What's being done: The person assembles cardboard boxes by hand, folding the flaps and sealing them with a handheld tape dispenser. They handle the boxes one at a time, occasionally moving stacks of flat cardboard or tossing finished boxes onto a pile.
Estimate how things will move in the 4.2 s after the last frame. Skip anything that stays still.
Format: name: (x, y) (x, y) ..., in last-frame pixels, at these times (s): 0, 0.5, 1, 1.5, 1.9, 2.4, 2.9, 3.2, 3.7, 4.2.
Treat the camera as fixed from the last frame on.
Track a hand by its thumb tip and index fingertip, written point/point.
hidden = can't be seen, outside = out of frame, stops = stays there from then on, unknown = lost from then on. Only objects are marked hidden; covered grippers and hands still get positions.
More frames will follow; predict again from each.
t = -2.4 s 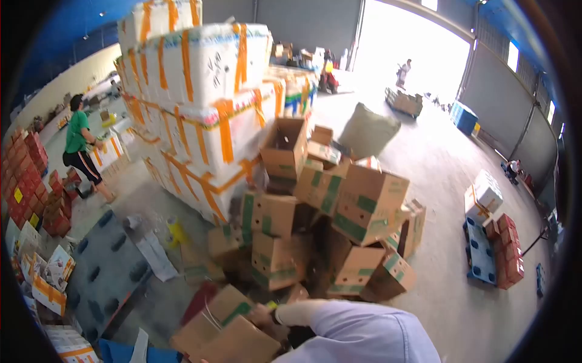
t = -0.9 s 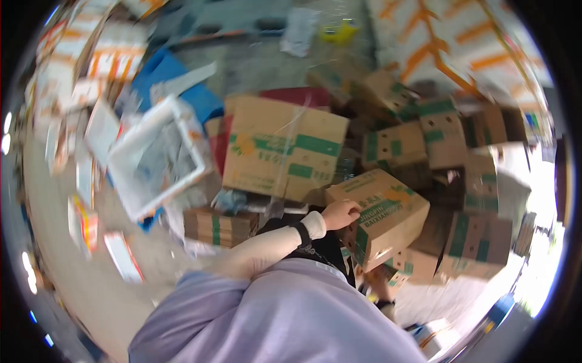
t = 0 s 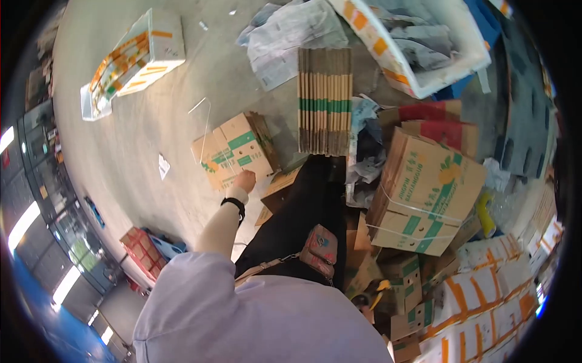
yellow handheld tape dispenser: (371, 296) (406, 277) (356, 253) (357, 235) (365, 242) (366, 261) (389, 281) (420, 300) (411, 306) (370, 305)
bundle of flat cardboard boxes: (325, 102) (325, 102) (321, 96) (332, 98) (342, 104) (299, 118) (403, 218) (474, 254) (450, 260) (450, 248)
left hand: (255, 175)/(252, 174) (276, 191)/(278, 192) (280, 105)/(284, 104) (297, 97)/(297, 98) (303, 99)/(304, 108) (283, 108)/(284, 119) (335, 163)/(336, 184) (491, 244)/(487, 249) (441, 260)/(446, 256) (438, 262)/(443, 250)
right hand: (353, 314)/(355, 307) (396, 290)/(392, 283) (354, 264)/(355, 265) (356, 245)/(359, 241) (363, 251)/(364, 247) (361, 271)/(361, 261) (376, 287)/(380, 272) (408, 304)/(420, 287) (406, 304)/(413, 297) (367, 304)/(374, 295)

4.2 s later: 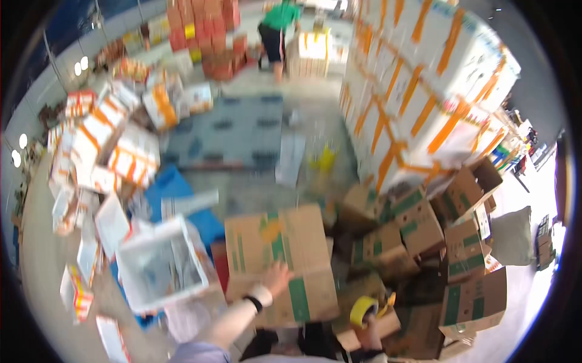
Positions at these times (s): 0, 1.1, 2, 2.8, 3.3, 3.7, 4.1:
yellow handheld tape dispenser: (371, 309) (327, 298) (351, 272) (297, 294) (301, 283) stops
bundle of flat cardboard boxes: (280, 265) (296, 259) (241, 285) (236, 293) (227, 297) (237, 290) (225, 300)
left hand: (293, 273)/(283, 271) (266, 265)/(266, 261) (291, 275)/(278, 266) (267, 290)/(272, 288) (265, 293)/(267, 290) (272, 290)/(278, 286) (265, 292)/(268, 290)
right hand: (363, 316)/(359, 308) (358, 282)/(343, 274) (343, 280)/(335, 282) (304, 298)/(304, 296) (310, 293)/(313, 278) stops

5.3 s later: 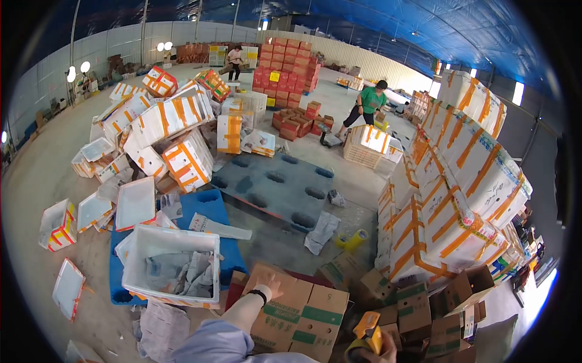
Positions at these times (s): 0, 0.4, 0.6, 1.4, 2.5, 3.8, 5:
yellow handheld tape dispenser: (366, 336) (344, 341) (411, 322) (324, 340) (406, 297) (305, 308) (322, 328)
brown cardboard box with green print: (293, 314) (293, 311) (296, 321) (283, 319) (319, 314) (296, 312) (329, 307)
left hand: (281, 292)/(278, 279) (286, 292)/(283, 280) (295, 287)/(280, 284) (282, 286)/(257, 249) (308, 296)/(301, 268) (271, 282)/(273, 277) (311, 304)/(313, 304)
right hand: (364, 350)/(377, 330) (347, 358)/(363, 335) (395, 341)/(425, 316) (316, 360)/(333, 335) (391, 312)/(410, 292) (300, 327)/(302, 305) (321, 353)/(330, 329)

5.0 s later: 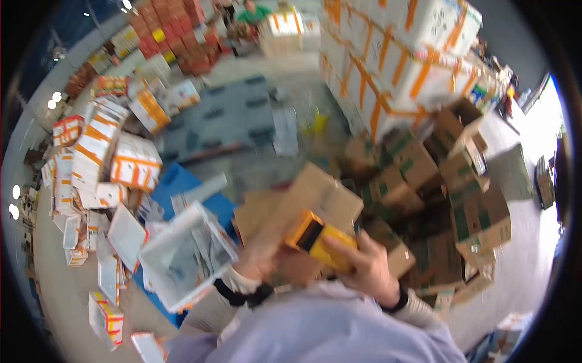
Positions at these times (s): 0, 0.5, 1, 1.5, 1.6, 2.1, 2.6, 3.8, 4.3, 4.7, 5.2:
yellow handheld tape dispenser: (320, 241) (377, 246) (403, 247) (364, 163) (335, 193) (328, 240) (331, 201) (288, 209) (283, 230) (270, 228) (361, 258)
brown cardboard box with green print: (309, 218) (321, 226) (434, 210) stops
brown cardboard box with green print: hidden hidden (298, 228) (299, 238) (293, 238) (278, 241) (280, 243) (279, 236) (277, 224) (286, 225) (289, 229)
left hand: (293, 221)/(299, 218) (285, 206)/(286, 196) (315, 179)/(305, 175) (291, 196)/(280, 197) (271, 206)/(265, 207) (276, 221)/(261, 224) (233, 250)/(200, 227) (262, 211)/(243, 196) (261, 210)/(270, 211) (251, 210)/(245, 203) (258, 201)/(237, 195)
right hand: (339, 267)/(327, 240) (340, 267)/(335, 251) (411, 269)/(408, 261) (375, 193)/(378, 144) (350, 213)/(345, 175) (331, 266)/(330, 227) (330, 215)/(334, 193) (301, 234)/(295, 205) (304, 249)/(285, 229) (280, 247)/(268, 223) (370, 271)/(366, 255)

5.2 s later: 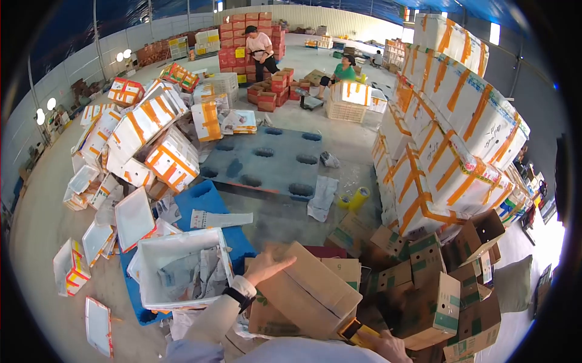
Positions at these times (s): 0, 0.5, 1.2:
yellow handheld tape dispenser: (360, 335) (396, 287) (345, 338)
brown cardboard box with green print: (307, 292) (318, 295) (296, 285)
left hand: (293, 260)/(272, 244) (279, 296)/(266, 283) (275, 260)/(275, 257)
right hand: (364, 348)/(366, 334) (391, 304)/(397, 285) (343, 352)/(345, 335)

